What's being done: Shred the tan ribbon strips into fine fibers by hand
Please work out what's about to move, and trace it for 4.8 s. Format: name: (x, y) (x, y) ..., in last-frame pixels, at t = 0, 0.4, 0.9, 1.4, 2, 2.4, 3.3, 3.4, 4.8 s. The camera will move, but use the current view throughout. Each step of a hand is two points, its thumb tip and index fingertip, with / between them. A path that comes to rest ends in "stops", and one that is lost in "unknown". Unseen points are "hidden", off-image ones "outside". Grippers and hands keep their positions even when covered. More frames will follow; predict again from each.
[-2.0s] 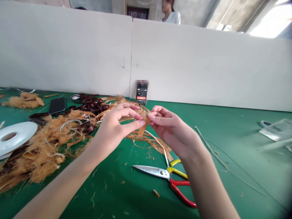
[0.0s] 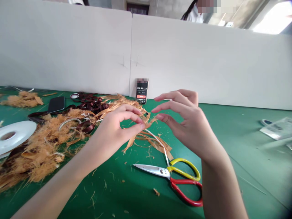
tan ribbon strip with frayed ends: (136, 135) (134, 139) (145, 124) (147, 126) (145, 127) (137, 136) (130, 139) (113, 176) (139, 134)
left hand: (147, 123)/(145, 127) (146, 124)/(145, 128) (148, 126)/(146, 130) (149, 126)/(145, 131) (144, 129)/(143, 133) (140, 139)/(138, 141) (132, 144)/(129, 150) (135, 145)/(133, 150) (144, 134)/(148, 131)
right hand: (158, 114)/(153, 116) (153, 123)/(148, 125) (154, 120)/(151, 129) (156, 119)/(152, 126) (157, 116)/(154, 117) (160, 129)/(158, 135) (180, 152)/(173, 140) (175, 151)/(171, 139) (146, 139)/(153, 130)

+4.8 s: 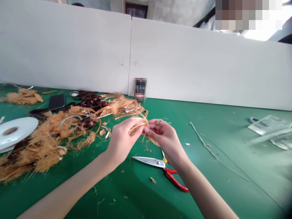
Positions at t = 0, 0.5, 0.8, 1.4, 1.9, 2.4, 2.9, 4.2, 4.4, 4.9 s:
tan ribbon strip with frayed ends: (138, 126) (147, 117) (142, 123) (141, 127) (142, 123) (144, 120) (154, 125) (150, 116) (175, 134) (151, 116)
left hand: (143, 126)/(146, 123) (146, 115)/(143, 113) (146, 115)/(142, 113) (146, 114)/(142, 111) (144, 111)/(141, 108) (142, 108)/(140, 107) (145, 104)/(143, 105) (148, 110)/(149, 112) (151, 115)/(150, 114) (145, 110)/(147, 109)
right hand: (145, 129)/(151, 123) (149, 118)/(162, 120) (149, 117)/(157, 115) (148, 112)/(155, 110) (148, 106)/(155, 102) (147, 109)/(153, 102) (147, 113)/(147, 115) (151, 116)/(150, 117) (150, 118)/(150, 119) (154, 120)/(154, 118)

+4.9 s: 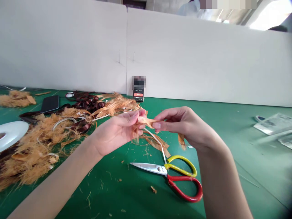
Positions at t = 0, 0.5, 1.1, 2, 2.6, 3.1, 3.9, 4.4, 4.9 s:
tan ribbon strip with frayed ends: (149, 122) (150, 117) (153, 127) (154, 124) (154, 125) (159, 123) (175, 133) (140, 141) (143, 139)
left hand: (141, 115)/(144, 113) (148, 115)/(147, 108) (155, 127)/(150, 117) (149, 116)/(148, 114) (152, 127)/(149, 116) (139, 122)/(137, 116) (148, 128)/(149, 131) (143, 130)/(143, 137) (140, 124)/(142, 129)
right hand: (153, 127)/(153, 124) (153, 119)/(154, 119) (148, 118)/(151, 126) (151, 116)/(156, 123) (152, 116)/(157, 122) (156, 115)/(160, 120) (150, 116)/(147, 115) (144, 137)/(140, 122) (149, 128)/(140, 123)

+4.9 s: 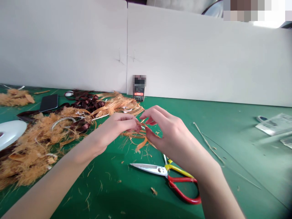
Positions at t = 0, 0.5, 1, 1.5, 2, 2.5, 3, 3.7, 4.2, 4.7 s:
tan ribbon strip with frayed ends: (143, 141) (142, 139) (144, 129) (140, 132) (137, 138) (142, 122) (140, 123) (140, 132) (140, 149) (139, 142)
left hand: (141, 125)/(143, 130) (118, 113)/(125, 108) (134, 116)/(141, 106) (136, 112)/(130, 120) (144, 124)/(144, 122) (146, 124)/(142, 120) (145, 123)/(145, 117) (146, 122)/(145, 114) (146, 124)/(144, 116) (146, 136)/(145, 128)
right hand: (150, 129)/(140, 123) (147, 125)/(146, 115) (148, 130)/(143, 123) (146, 123)/(144, 116) (147, 114)/(148, 112) (148, 115)/(150, 109) (150, 110)/(152, 111) (149, 112)/(152, 109) (149, 116)/(153, 111) (154, 129)/(152, 124)

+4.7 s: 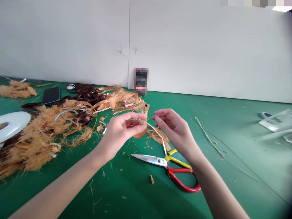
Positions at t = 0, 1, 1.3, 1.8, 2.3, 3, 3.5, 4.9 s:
tan ribbon strip with frayed ends: (141, 131) (144, 141) (144, 154) (148, 136) (149, 134) (154, 132) (152, 131) (156, 126)
left hand: (148, 125)/(147, 118) (150, 129)/(149, 121) (150, 130)/(149, 122) (150, 130)/(150, 122) (151, 133)/(151, 122) (141, 121)/(136, 112) (153, 126)/(151, 127) (136, 121)/(133, 123)
right hand: (156, 119)/(154, 115) (161, 125)/(154, 128) (161, 127)/(157, 130) (161, 131)/(168, 137) (165, 123)/(165, 119) (156, 122)/(160, 115) (153, 124)/(159, 118) (161, 117)/(168, 116)

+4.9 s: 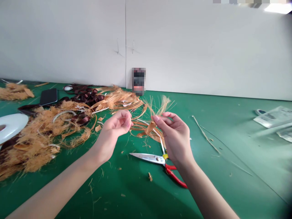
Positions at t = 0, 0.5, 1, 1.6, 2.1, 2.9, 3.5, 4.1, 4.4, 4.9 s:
tan ribbon strip with frayed ends: (152, 125) (149, 128) (143, 131) (144, 123) (147, 123) (151, 133) (155, 134) (146, 122) (156, 121) (154, 127)
left hand: (133, 120)/(129, 122) (151, 129)/(144, 118) (142, 125)/(143, 121) (145, 128)/(146, 112) (131, 115)/(132, 107) (150, 132)/(152, 128) (147, 131)/(148, 125) (141, 124)/(138, 118) (120, 112)/(115, 108) (149, 123)/(150, 123)
right hand: (157, 116)/(163, 115) (150, 117)/(158, 115) (162, 113)/(161, 123) (151, 117)/(148, 121) (144, 121)/(146, 124) (147, 141)/(151, 121) (144, 133)/(150, 120) (147, 126)/(151, 114) (157, 122)/(160, 112) (147, 126)/(149, 116)

